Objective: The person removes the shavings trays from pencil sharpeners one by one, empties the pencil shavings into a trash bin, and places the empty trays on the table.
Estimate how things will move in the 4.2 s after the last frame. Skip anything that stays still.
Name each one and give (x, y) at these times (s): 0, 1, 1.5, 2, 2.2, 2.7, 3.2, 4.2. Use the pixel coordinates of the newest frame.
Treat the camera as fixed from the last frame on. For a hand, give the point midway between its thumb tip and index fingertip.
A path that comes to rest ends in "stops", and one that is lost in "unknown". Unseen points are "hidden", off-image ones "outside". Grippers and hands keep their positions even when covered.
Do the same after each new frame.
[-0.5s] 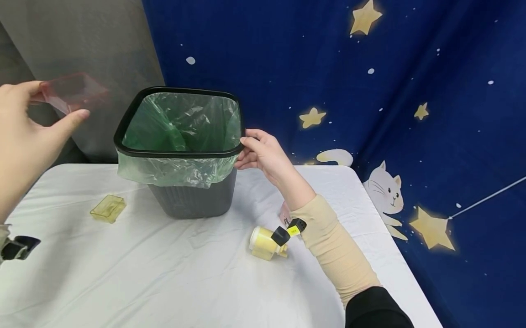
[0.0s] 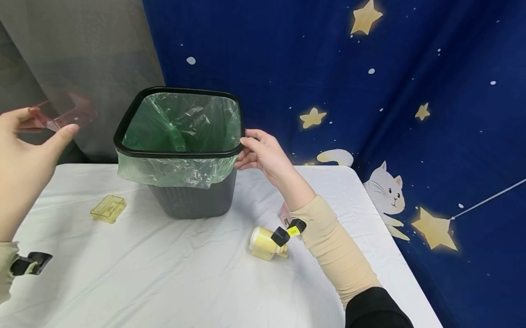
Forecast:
transparent pink shavings tray: (66, 111) (88, 149) (104, 173) (128, 194) (129, 200) (136, 205) (136, 210) (140, 214)
left hand: (48, 119) (73, 158) (95, 182) (116, 203) (118, 208) (122, 214) (123, 219) (128, 223)

